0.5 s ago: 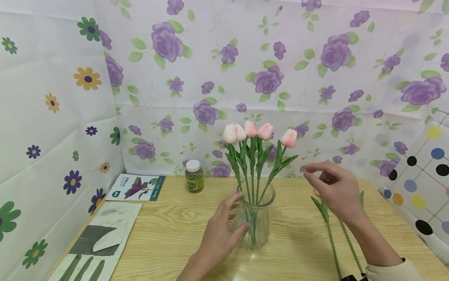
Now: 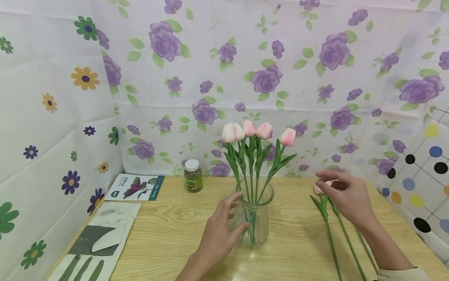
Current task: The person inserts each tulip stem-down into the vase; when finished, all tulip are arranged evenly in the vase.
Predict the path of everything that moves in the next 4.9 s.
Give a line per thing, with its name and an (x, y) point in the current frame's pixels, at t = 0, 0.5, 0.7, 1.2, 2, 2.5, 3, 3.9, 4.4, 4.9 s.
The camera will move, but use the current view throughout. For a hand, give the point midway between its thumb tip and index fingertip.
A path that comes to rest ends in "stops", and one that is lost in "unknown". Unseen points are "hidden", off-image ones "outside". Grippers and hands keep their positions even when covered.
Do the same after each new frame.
pale pink tulip: (326, 222) (326, 222) (326, 222) (326, 222) (326, 222) (325, 220) (324, 220) (326, 210) (328, 202) (331, 194)
right hand: (312, 178) (320, 194) (320, 202) (320, 215) (318, 224) (317, 225) (316, 222) (317, 209) (318, 199) (320, 194)

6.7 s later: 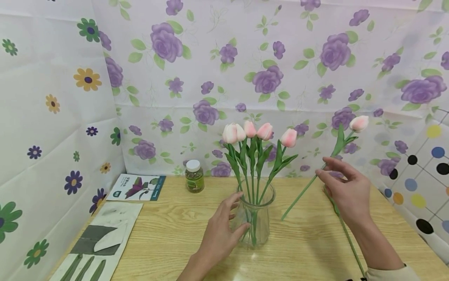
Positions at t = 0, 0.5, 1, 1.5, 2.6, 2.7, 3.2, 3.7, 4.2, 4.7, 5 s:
pale pink tulip: (326, 165) (326, 159) (325, 148) (309, 147) (262, 164) (260, 166) (253, 173) (251, 179) (248, 181) stops
right hand: (315, 166) (313, 159) (311, 151) (294, 154) (253, 177) (252, 179) (248, 185) (246, 189) (250, 187) (273, 172) (296, 161)

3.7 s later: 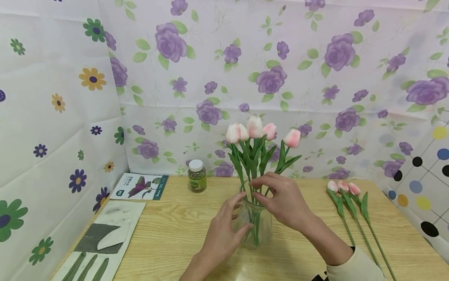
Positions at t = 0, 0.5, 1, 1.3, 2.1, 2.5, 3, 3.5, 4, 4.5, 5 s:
right hand: (249, 189) (253, 188) (277, 173) (300, 162) (328, 169) (335, 184) (335, 200) (338, 216) (336, 222) (335, 224) (332, 222)

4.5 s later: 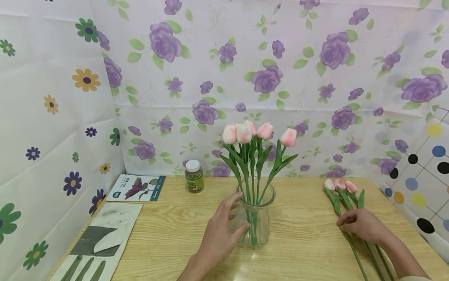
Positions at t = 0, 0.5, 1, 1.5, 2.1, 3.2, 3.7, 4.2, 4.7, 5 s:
pink and white tulip: (342, 221) (340, 220) (333, 212) (329, 201) (324, 188) (342, 175) (349, 170) (343, 160) (334, 154) (323, 151)
right hand: (333, 223) (329, 220) (323, 211) (318, 197) (307, 184) (311, 174) (317, 170) (316, 163) (308, 159) (296, 160)

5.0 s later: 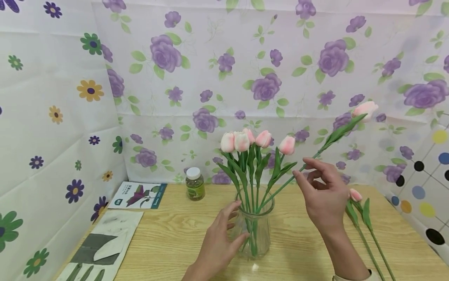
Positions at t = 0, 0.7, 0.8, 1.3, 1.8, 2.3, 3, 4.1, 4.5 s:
pink and white tulip: (311, 160) (289, 166) (285, 168) (270, 175) (260, 179) (257, 183) (254, 186) stops
right hand: (295, 167) (275, 175) (272, 177) (258, 186) (252, 193) (250, 196) (256, 194) (304, 185) (321, 187)

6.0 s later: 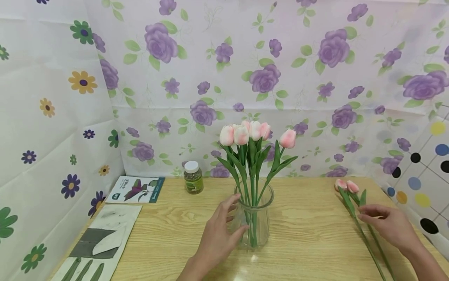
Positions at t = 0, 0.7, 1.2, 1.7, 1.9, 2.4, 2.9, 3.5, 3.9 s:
pink tulip: (356, 220) (356, 220) (355, 220) (350, 215) (351, 211) (352, 208) (350, 203) (349, 191) (347, 185)
right hand: (352, 209) (347, 220) (346, 222) (342, 214) (341, 210) (341, 203) (340, 195) (340, 186) (339, 179)

